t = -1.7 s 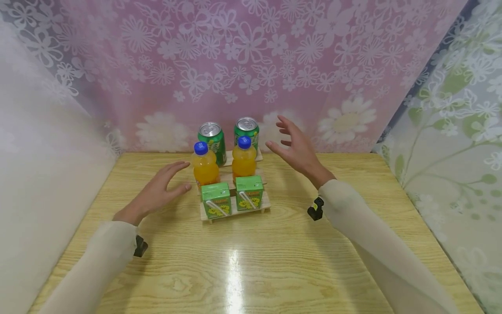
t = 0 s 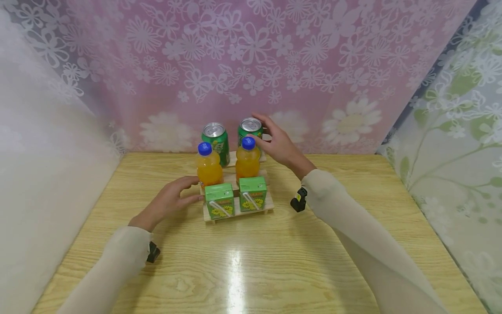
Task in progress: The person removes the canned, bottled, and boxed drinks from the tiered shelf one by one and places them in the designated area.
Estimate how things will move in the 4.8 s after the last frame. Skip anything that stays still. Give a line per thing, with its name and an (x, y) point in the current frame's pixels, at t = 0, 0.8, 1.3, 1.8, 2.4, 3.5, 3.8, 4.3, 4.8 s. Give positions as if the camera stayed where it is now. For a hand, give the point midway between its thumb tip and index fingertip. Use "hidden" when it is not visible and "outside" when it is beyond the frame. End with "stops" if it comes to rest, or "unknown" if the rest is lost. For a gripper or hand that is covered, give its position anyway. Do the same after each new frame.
green soda can: (250, 134) (250, 135) (252, 135) (263, 132) (288, 133) (332, 146) (338, 151) (346, 158) (352, 164)
right hand: (256, 126) (254, 128) (255, 128) (267, 123) (293, 121) (338, 135) (344, 139) (353, 147) (360, 153)

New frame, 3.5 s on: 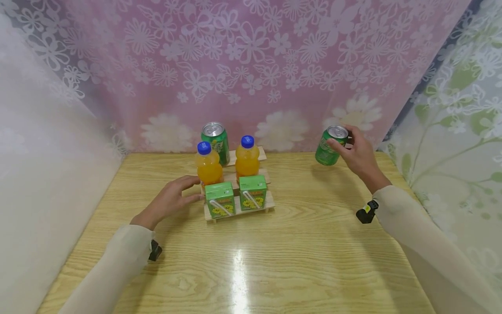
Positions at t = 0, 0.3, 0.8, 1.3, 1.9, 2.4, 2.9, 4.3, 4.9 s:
green soda can: (332, 146) (339, 150) (347, 157) (353, 164) (355, 167) (355, 168) (355, 167) (350, 165) (350, 165)
right hand: (338, 134) (345, 138) (354, 146) (361, 153) (366, 156) (366, 156) (365, 153) (341, 133) (320, 126)

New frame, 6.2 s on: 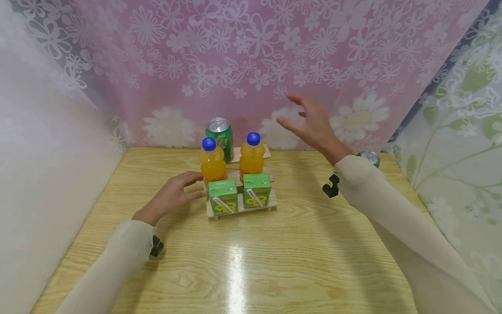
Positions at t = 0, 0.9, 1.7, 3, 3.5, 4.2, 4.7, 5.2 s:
green soda can: (220, 139) (220, 139) (220, 139) (220, 139) (220, 139) (221, 138) (220, 135) (225, 121)
right hand: (287, 109) (256, 103) (236, 107) (214, 121) (213, 128) (217, 133) (218, 129) (223, 113)

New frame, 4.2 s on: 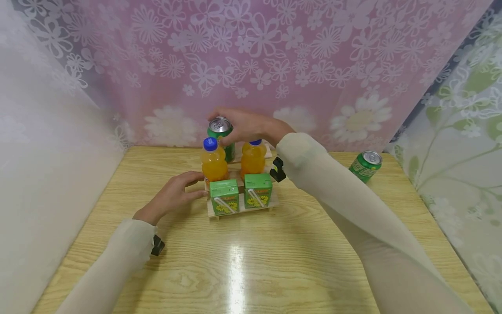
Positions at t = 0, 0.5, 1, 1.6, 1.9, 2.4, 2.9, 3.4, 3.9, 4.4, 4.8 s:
green soda can: (222, 138) (222, 134) (226, 121) (242, 115) (252, 113) (278, 114) (304, 121) (321, 132) (332, 143) (333, 154) (332, 159)
right hand: (219, 133) (219, 129) (225, 113) (243, 105) (254, 104) (280, 104) (305, 111) (323, 121) (334, 132) (336, 144) (335, 149)

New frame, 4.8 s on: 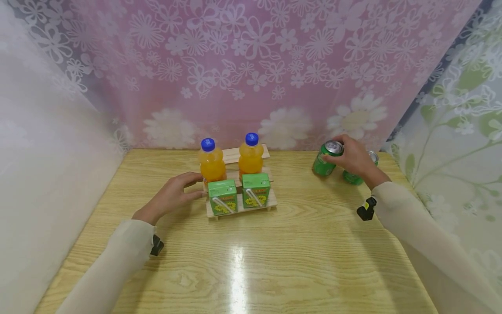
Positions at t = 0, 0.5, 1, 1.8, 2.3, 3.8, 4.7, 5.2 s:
right hand: (332, 149) (333, 150) (332, 149) (327, 135) (311, 132) (259, 153) (254, 159) (254, 160)

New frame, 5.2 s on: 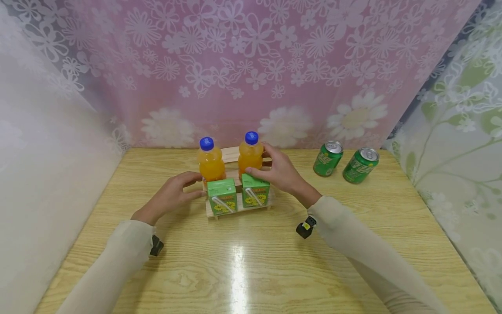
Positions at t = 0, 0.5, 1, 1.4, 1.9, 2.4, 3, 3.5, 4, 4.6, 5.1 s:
orange drink bottle with blue cap: (251, 154) (253, 153) (261, 150) (271, 150) (286, 147) (308, 149) (336, 155) (354, 161) (370, 168) (390, 176) (398, 181)
right hand: (254, 159) (256, 157) (265, 154) (274, 152) (289, 148) (312, 150) (337, 155) (356, 163) (371, 168) (391, 175) (400, 179)

